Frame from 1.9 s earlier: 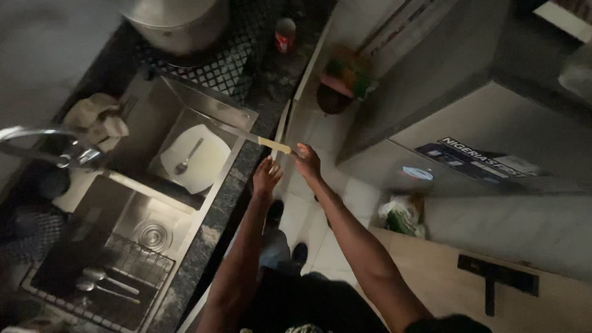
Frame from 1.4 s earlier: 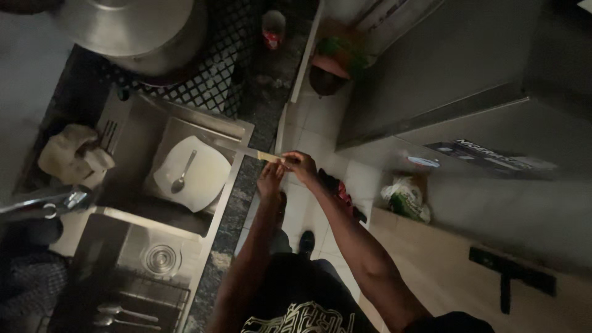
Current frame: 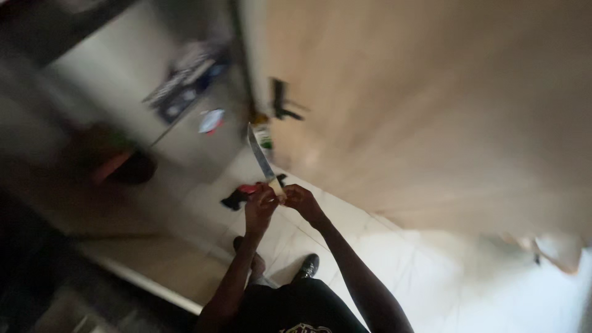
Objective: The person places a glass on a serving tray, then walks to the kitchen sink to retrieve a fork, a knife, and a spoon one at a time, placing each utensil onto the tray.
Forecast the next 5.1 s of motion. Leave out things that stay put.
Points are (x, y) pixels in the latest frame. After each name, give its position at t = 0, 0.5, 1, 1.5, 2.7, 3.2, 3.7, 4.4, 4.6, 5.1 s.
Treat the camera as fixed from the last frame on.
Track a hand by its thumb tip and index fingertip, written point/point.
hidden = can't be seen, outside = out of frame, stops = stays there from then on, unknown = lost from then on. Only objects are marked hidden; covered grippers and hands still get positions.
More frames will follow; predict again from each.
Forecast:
knife with pale yellow handle: (265, 165) (413, 194) (497, 256) (560, 298) outside outside outside outside outside outside
left hand: (280, 197)/(278, 192) (396, 227)/(395, 216) (454, 273)/(456, 264) (506, 301)/(508, 294) outside outside outside outside outside outside
right hand: (284, 201)/(282, 192) (397, 231)/(397, 224) (457, 276)/(456, 271) (507, 305)/(505, 300) outside outside outside outside outside outside

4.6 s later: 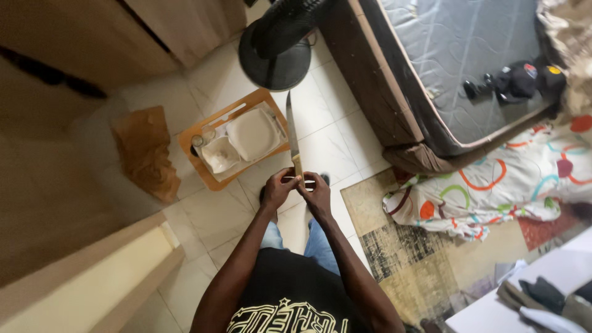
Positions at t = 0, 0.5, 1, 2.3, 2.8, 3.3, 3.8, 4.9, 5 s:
knife with pale yellow handle: (293, 139) (299, 111) (291, 119) (276, 119) (275, 120) (277, 122) stops
left hand: (299, 177)/(298, 171) (317, 143)/(313, 140) (305, 145)/(299, 144) (289, 140)/(283, 139) (288, 140)/(284, 139) (291, 145)/(285, 144) (253, 119)/(258, 113) (199, 195)/(198, 166) (207, 210)/(205, 181)
right hand: (297, 183)/(303, 174) (319, 142)/(321, 137) (306, 142)/(308, 137) (287, 137)/(288, 135) (287, 141)/(288, 136) (291, 145)/(293, 136) (302, 96)/(292, 97) (307, 100)/(279, 104) (313, 109)/(285, 113)

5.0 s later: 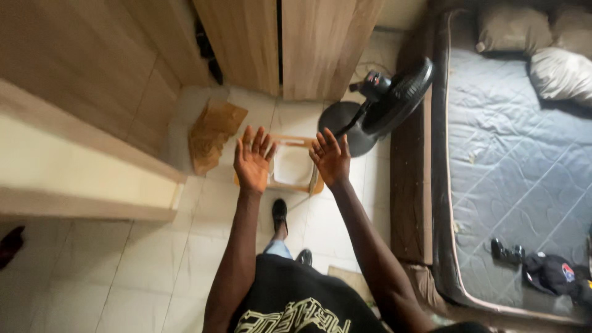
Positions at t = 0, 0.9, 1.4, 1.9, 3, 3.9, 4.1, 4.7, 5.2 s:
left hand: (238, 141)/(250, 127) (110, 247)/(121, 219) outside outside outside outside outside outside outside
right hand: (345, 137)/(326, 130) (245, 179)/(224, 178) (93, 224)/(76, 230) outside outside outside outside outside outside

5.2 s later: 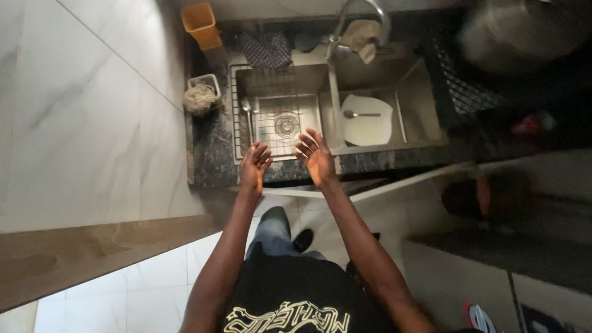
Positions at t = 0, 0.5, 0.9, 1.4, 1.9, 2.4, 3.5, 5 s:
metal spoon: (257, 118) (257, 118) (257, 118) (258, 118) (258, 117) (266, 108) (380, 168) outside
left hand: (251, 148)/(259, 143) (257, 140)/(259, 142) (260, 133)/(258, 133) (259, 131)/(260, 133) (257, 129)/(259, 132) (264, 120)/(264, 120) (358, 179)/(362, 177) outside
right hand: (319, 136)/(308, 132) (267, 136)/(268, 134) (262, 136)/(263, 137) (261, 138)/(262, 140) (261, 138)/(263, 140) (272, 129)/(269, 132) (368, 183)/(369, 179) outside

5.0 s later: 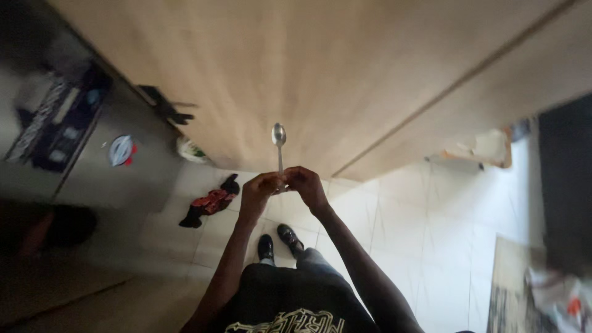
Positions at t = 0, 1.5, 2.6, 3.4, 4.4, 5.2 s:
metal spoon: (279, 155) (491, 188) (563, 136) (552, 120) (449, 139) (435, 148)
left hand: (278, 180)/(279, 174) (474, 201)/(473, 199) (557, 142)/(552, 143) (557, 130)/(552, 132) (453, 142)/(449, 144) (440, 152)/(436, 152)
right hand: (288, 177)/(285, 174) (484, 204)/(478, 201) (560, 145)/(550, 146) (562, 131)/(554, 131) (462, 142)/(460, 142) (444, 154)/(443, 153)

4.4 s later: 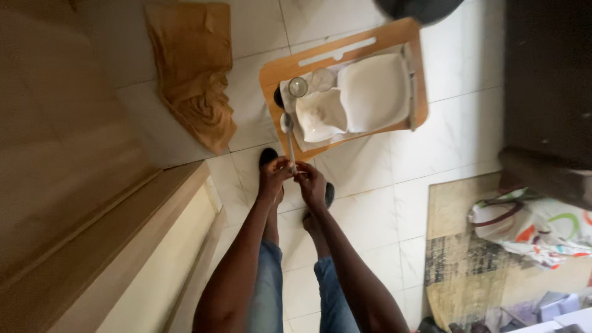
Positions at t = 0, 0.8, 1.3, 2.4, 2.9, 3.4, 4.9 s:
metal spoon: (290, 142) (297, 123) (297, 122) hidden outside hidden hidden
left hand: (289, 162)/(289, 159) (299, 142)/(297, 138) (298, 139)/(296, 135) (204, 249)/(262, 179) unknown
right hand: (297, 173)/(296, 164) (304, 149)/(303, 144) (305, 149)/(304, 146) (446, 180)/(398, 131) outside outside outside

